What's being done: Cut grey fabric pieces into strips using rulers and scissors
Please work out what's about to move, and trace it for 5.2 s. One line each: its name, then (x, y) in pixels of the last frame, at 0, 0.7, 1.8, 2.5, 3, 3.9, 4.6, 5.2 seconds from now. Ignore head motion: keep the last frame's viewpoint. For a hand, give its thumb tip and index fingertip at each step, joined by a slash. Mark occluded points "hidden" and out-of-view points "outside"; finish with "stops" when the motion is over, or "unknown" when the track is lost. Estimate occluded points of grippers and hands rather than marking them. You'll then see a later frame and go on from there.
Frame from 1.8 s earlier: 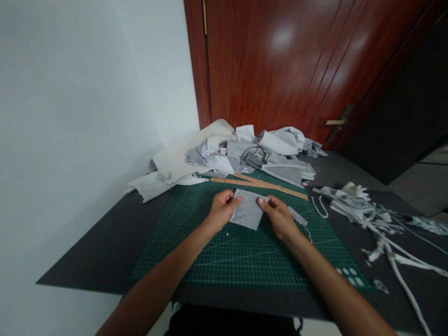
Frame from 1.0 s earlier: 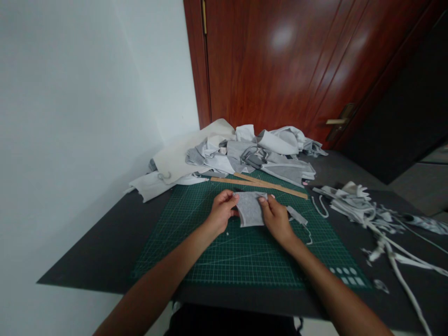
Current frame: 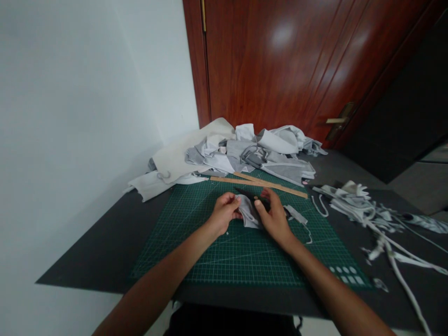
left hand: (245, 197)/(238, 202) (241, 197)/(234, 199) (251, 207)/(249, 202) (243, 199)/(244, 202) (243, 201)/(247, 202) (247, 204)/(250, 204) (250, 207)/(254, 209) (254, 209)/(255, 210)
right hand: (256, 204)/(260, 190) (246, 215)/(242, 208) (254, 203)/(252, 205) (247, 211)/(251, 203) (255, 206)/(256, 204) (251, 209)/(253, 210) (252, 209)/(253, 208) (256, 207)/(253, 208)

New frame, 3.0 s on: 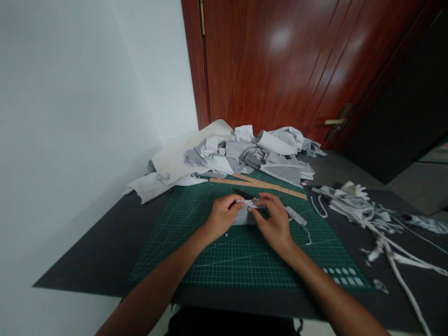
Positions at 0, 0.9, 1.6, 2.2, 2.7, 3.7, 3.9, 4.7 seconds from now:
left hand: (242, 203)/(246, 203) (246, 205)/(249, 205) (248, 208)/(253, 210) (253, 210)/(254, 211) (251, 210)/(252, 213) (251, 208)/(248, 211) stops

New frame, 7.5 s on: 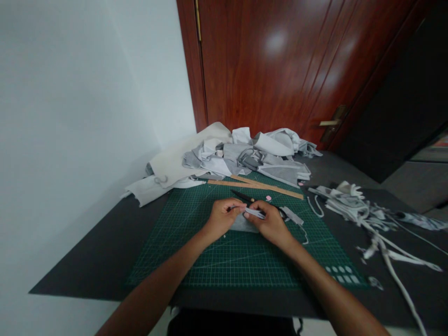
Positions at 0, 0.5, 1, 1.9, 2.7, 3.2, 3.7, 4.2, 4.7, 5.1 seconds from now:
small folded grey fabric piece: (246, 220) (244, 227) (240, 231) (239, 232) (236, 221) stops
left hand: (245, 207)/(247, 208) (244, 209)/(246, 208) (238, 214)/(243, 216) (237, 214)/(239, 218) (232, 209)/(235, 211) stops
right hand: (246, 213)/(249, 215) (247, 213)/(251, 209) (247, 216)/(247, 214) (244, 220)/(240, 221) (230, 265)/(221, 230) unknown

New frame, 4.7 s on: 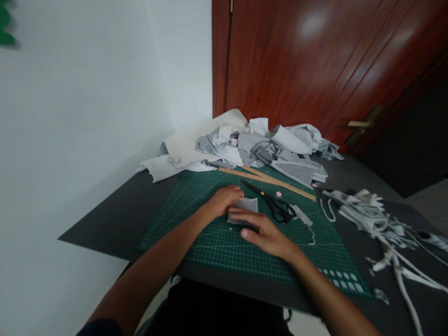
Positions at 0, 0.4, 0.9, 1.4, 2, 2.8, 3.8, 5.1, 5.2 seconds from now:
small folded grey fabric piece: (243, 210) (242, 211) (244, 213) (252, 216) (254, 214) (256, 202) (252, 199) (359, 201) (357, 199)
left hand: (240, 200)/(241, 202) (240, 200)/(241, 203) (240, 199)/(243, 202) (250, 199)/(253, 200) (253, 202)/(257, 202) (251, 189)/(249, 192) (247, 193)/(248, 191) (248, 185)/(243, 189) (248, 185)/(243, 190)
right hand: (240, 235)/(229, 219) (240, 217)/(232, 215) (258, 198)/(262, 210) (253, 203)/(255, 198) (259, 199)/(261, 199) (259, 197)/(259, 194) (257, 206)/(249, 197) (356, 193)/(364, 195) (349, 193)/(361, 195)

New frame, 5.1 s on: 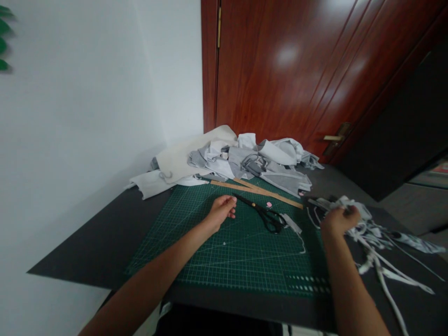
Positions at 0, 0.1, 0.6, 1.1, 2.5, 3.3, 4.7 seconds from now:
grey fabric panel with white edges: (283, 181) (283, 181) (283, 182) (271, 182) (229, 228) (229, 219) (239, 224)
black scissors: (262, 211) (262, 211) (262, 211) (262, 211) (262, 211) (264, 211) (315, 215)
left hand: (241, 198)/(236, 202) (241, 198)/(237, 203) (241, 200)/(237, 204) (242, 198)/(238, 203) (218, 205)/(223, 208) (243, 225)/(233, 202) (246, 241)/(245, 210)
right hand: (339, 201)/(345, 202) (332, 201)/(344, 202) (293, 198)/(290, 198) (282, 196)/(279, 196) (228, 252)/(224, 252) (259, 212)/(260, 207) (287, 204)/(284, 203)

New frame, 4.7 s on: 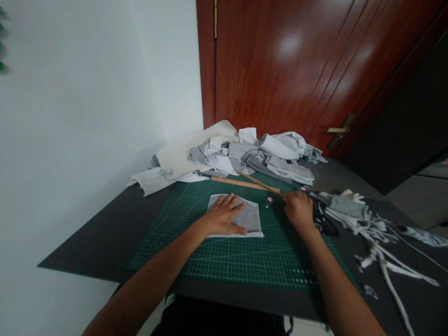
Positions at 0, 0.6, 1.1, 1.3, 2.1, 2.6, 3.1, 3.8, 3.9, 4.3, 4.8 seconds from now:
wooden ruler: (266, 187) (228, 197) (233, 206) (231, 208) (225, 231) (228, 231) stops
left hand: (246, 235)/(245, 206) (246, 235)/(246, 209) (240, 226)/(242, 206) (239, 228)/(240, 208) (239, 218)/(239, 202) (241, 217)/(240, 203) (242, 220)/(241, 218) (243, 219)/(243, 212) (243, 218)/(243, 211) (243, 219)/(243, 211) (243, 222)/(243, 212)
right hand: (287, 199)/(285, 198) (257, 209)/(250, 205) (261, 213)/(249, 206) (264, 215)/(250, 211) (251, 233)/(248, 235) (271, 199)/(268, 197) (272, 196)/(270, 194) (282, 194)/(276, 188) (278, 193)/(277, 187) (268, 197)/(277, 192) (273, 197)/(277, 197)

